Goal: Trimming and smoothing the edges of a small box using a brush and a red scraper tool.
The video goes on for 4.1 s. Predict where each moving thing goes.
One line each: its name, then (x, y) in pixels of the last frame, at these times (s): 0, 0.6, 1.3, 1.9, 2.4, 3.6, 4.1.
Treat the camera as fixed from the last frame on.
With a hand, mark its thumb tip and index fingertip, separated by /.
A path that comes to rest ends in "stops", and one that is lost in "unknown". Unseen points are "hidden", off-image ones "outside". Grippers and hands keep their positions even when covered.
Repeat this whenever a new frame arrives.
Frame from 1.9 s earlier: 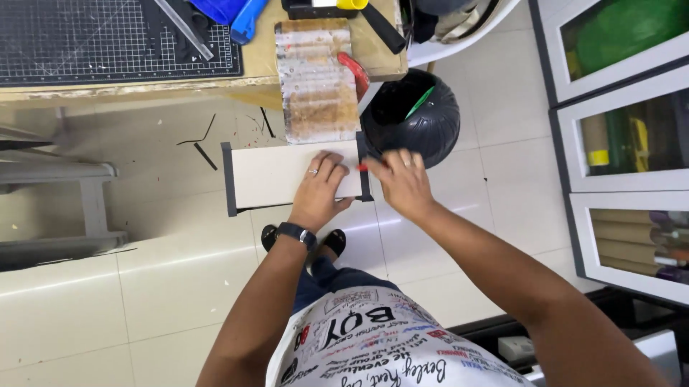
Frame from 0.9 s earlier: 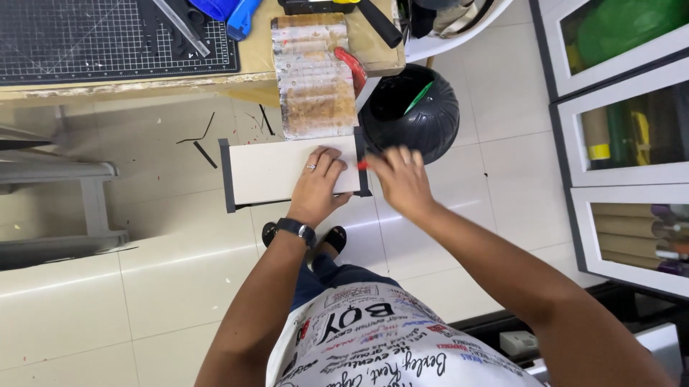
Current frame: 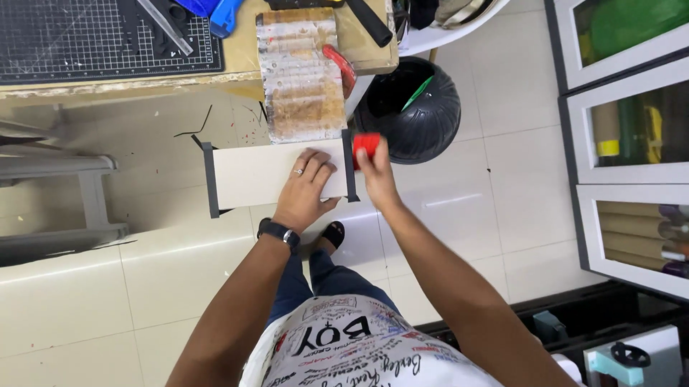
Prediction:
white box with black end panels: (280, 173) (281, 174) (285, 173) (293, 172) (293, 170) (235, 239) (151, 166)
red plastic scraper: (366, 148) (366, 150) (342, 135) (345, 189) (346, 148) (318, 97) (318, 97)
left hand: (336, 200)/(334, 172) (336, 200)/(334, 172) (336, 201)/(334, 173) (335, 202)/(332, 150) (332, 206)/(328, 146) (125, 338)/(66, 250) outside
right hand: (360, 153)/(366, 145) (364, 152)/(370, 142) (353, 142)/(343, 129) (357, 193)/(347, 185) (355, 154)/(349, 144) (225, 171)/(202, 144) outside

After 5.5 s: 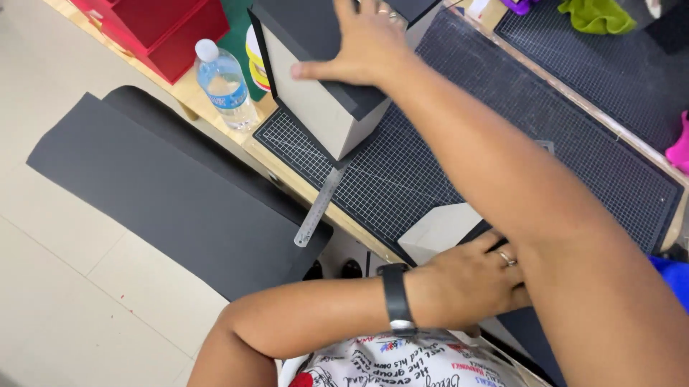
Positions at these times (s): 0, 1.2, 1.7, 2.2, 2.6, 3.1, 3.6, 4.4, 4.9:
white box with black end panels: (463, 253) (510, 273) (300, 89) (300, 93) (300, 93) hidden hidden hidden hidden
white box with black end panels: (328, 70) hidden outside (679, 348) outside outside outside outside outside
left hand: (499, 309)/(541, 292) (461, 265)/(592, 234) (295, 109)/(382, 26) (404, 200)/(547, 97) outside outside outside outside outside

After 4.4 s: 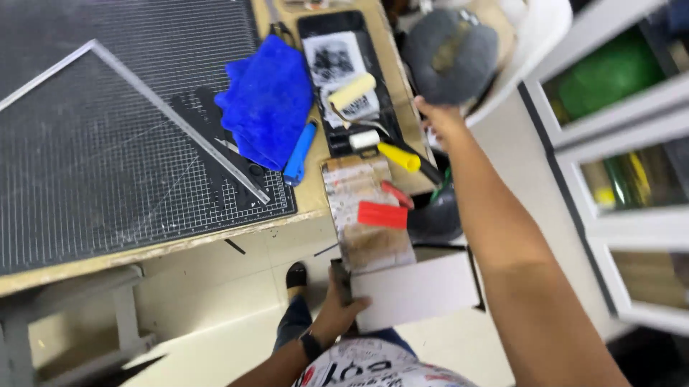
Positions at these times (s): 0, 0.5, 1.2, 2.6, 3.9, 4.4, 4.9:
white box with black end panels: (409, 288) (418, 283) (423, 281) (412, 287) stops
thin dark-handled brush: hidden (410, 35) (360, 43) (394, 317) (397, 334) (396, 363) (391, 324)
left hand: (369, 298)/(332, 264) (375, 292)/(336, 275) (380, 292)/(345, 279) (351, 297)/(350, 289) stops
right hand: (416, 98)/(421, 113) (414, 31)/(407, 36) (351, 39)/(354, 49) (381, 313)/(377, 312) (377, 328)/(379, 329) (377, 352)/(379, 355) (373, 322)/(375, 325)

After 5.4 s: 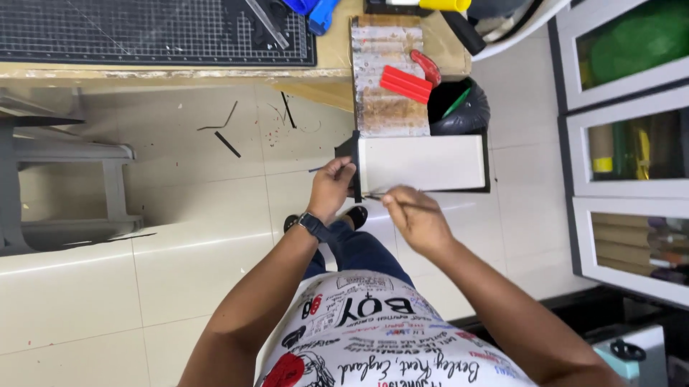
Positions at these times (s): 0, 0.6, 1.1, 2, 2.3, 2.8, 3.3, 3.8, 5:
white box with black end panels: (418, 163) (416, 163) (417, 163) (417, 163) (416, 162) (420, 161) (427, 158) (426, 159) (392, 168)
thin dark-handled brush: (401, 203) (398, 157) (399, 172) (396, 158) (390, 158) (414, 199) outside outside (517, 168)
left hand: (351, 164)/(352, 159) (350, 166)/(353, 161) (352, 165)/(356, 159) (350, 165)/(353, 159) (350, 165)/(354, 159) (349, 162)/(351, 153) (409, 196)/(400, 135) (422, 178)/(446, 134) (440, 200)/(463, 176)
right hand: (382, 194)/(381, 199) (383, 154)/(384, 163) (379, 165)/(380, 170) (376, 151)/(378, 156) (374, 153)/(378, 160) (394, 189)/(393, 195) outside outside (506, 157)/(493, 159)

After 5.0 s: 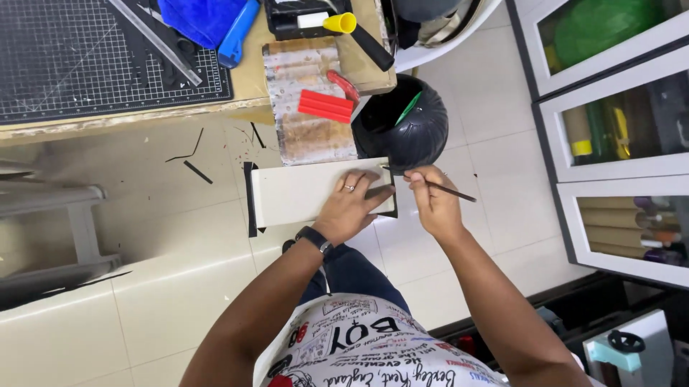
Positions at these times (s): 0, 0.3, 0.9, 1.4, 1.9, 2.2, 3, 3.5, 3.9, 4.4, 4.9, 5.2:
thin dark-handled brush: (428, 184) (435, 188) (422, 174) (423, 168) (421, 194) (427, 204) (428, 217) (430, 217) (424, 188) (430, 211) (446, 59) outside
left hand: (374, 219)/(391, 193) (369, 216)/(375, 182) (365, 215)/(365, 175) (364, 216)/(365, 175) (364, 214)/(364, 174) (363, 214)/(365, 174) (363, 213)/(365, 174) (364, 214)/(365, 174) (363, 213)/(365, 174) (364, 212)/(365, 173) (363, 213)/(366, 168) (360, 214)/(352, 168)
right hand: (415, 175)/(406, 177) (416, 178)/(409, 183) (406, 169)/(405, 180) (401, 158)/(401, 166) (403, 189)/(404, 194) (406, 192)/(404, 199) (408, 206)/(409, 215) (408, 206)/(408, 212) (400, 183)/(408, 197) (408, 199)/(408, 204) (423, 57)/(414, 75) outside

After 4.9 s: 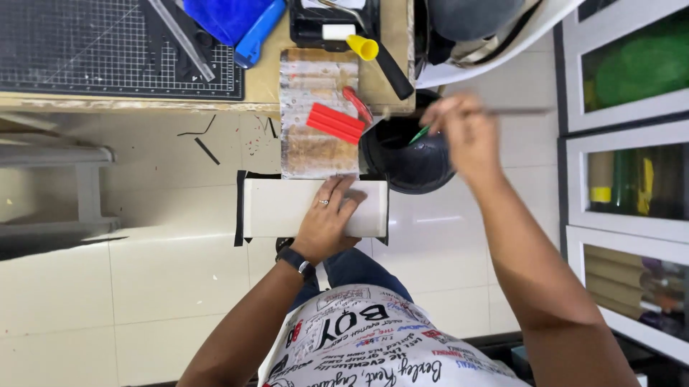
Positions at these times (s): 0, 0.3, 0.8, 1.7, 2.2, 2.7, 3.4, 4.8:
white box with black end panels: (313, 209) (313, 210) (311, 210) (340, 205) (345, 207) (343, 208) (339, 203) (344, 204)
red plastic scraper: (336, 124) (336, 124) (336, 124) (334, 112) (327, 118) (273, 173) (283, 166) (281, 217)
thin dark-handled brush: (463, 112) (423, 2) outside hidden hidden hidden hidden hidden
left hand: (354, 237)/(364, 195) (351, 239)/(349, 194) (272, 244)/(187, 233) (264, 213)/(270, 197) (281, 205)/(277, 198) (281, 205)/(276, 200) (285, 211)/(274, 199) (262, 217)/(274, 194)
right hand: (441, 101)/(429, 116) outside outside/(457, 1) (337, 129)/(335, 100) (326, 133)/(331, 110) (275, 183)/(264, 165) (283, 182)/(284, 171) (285, 223)/(285, 217)

